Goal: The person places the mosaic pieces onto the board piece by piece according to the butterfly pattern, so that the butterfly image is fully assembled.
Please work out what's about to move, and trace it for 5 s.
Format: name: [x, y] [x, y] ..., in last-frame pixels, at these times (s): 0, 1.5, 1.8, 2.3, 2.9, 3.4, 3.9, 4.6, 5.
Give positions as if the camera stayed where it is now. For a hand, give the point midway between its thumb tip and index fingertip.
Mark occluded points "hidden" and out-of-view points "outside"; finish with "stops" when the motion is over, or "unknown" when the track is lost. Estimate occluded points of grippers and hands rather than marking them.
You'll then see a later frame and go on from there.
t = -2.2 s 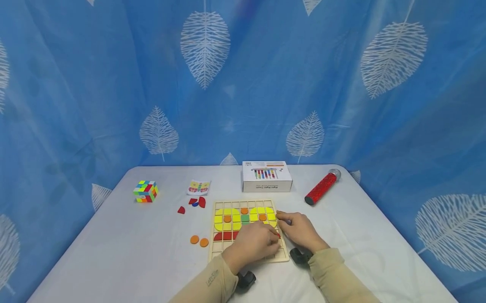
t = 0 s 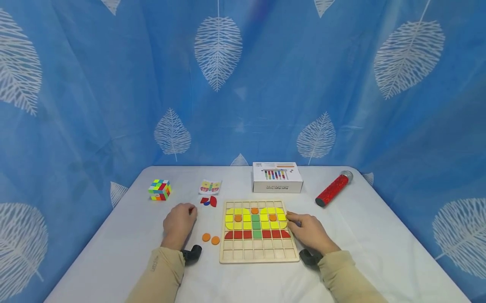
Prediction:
orange round tile: [206, 237] hidden hidden hidden hidden hidden [206, 236] [215, 228] [240, 235]
left hand: [196, 212] [228, 245] [231, 244] [231, 247] [231, 247] [230, 246] [209, 233] [218, 232] [242, 237]

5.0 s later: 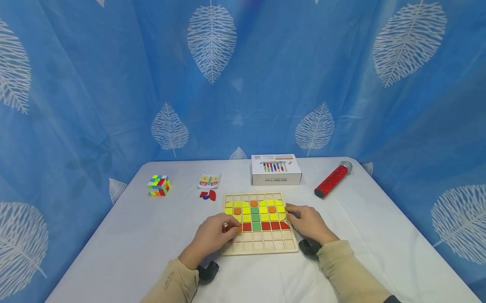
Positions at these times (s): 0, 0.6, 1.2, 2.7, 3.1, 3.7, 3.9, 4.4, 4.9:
red quarter-circle tile: [213, 196] [213, 196] [213, 196] hidden [250, 233] [248, 233] stops
left hand: [241, 231] [241, 236] [213, 206] [225, 216] [252, 235] [251, 236] [251, 238] [251, 238] [218, 219]

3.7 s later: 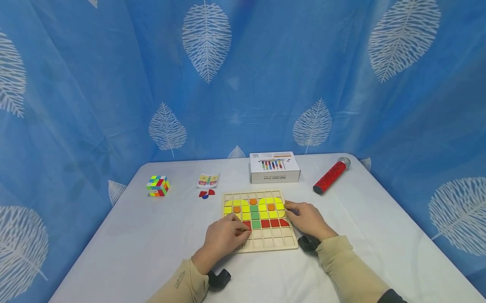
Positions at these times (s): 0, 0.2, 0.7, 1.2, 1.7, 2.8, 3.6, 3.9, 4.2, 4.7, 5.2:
blue semicircle tile: [205, 197] [205, 197] [205, 197] [205, 197] hidden hidden hidden [259, 235] [259, 235] [258, 232] [257, 230]
left hand: [250, 234] [250, 236] [251, 237] [217, 219] [209, 204] [210, 213] [256, 232] [262, 238] [262, 237] [261, 232] [225, 202]

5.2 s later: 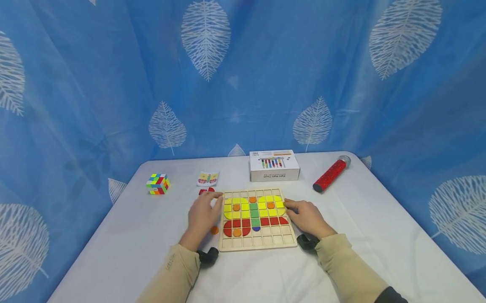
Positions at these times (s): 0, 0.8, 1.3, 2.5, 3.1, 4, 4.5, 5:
red quarter-circle tile: [202, 192] [206, 200] [209, 201] [267, 231] stops
orange round tile: [215, 230] [215, 230] [215, 230] [215, 230] [215, 230] [215, 230] [216, 228] [237, 219]
left hand: [224, 200] [207, 201] [217, 203] [268, 240] [269, 241] [212, 232] [216, 231] [237, 222]

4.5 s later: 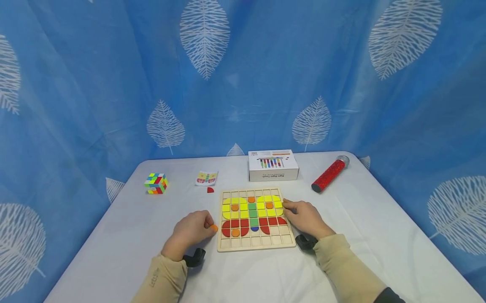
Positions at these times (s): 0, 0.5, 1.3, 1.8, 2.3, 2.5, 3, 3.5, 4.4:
orange round tile: [214, 228] [235, 220] [276, 228] [275, 230] [274, 230] [274, 230] [274, 230] [274, 230] hidden
red quarter-circle tile: [210, 190] [210, 190] [210, 190] [210, 190] [210, 190] [210, 191] [210, 194] [204, 197] [280, 231]
left hand: [214, 231] [236, 222] [277, 230] [277, 231] unknown

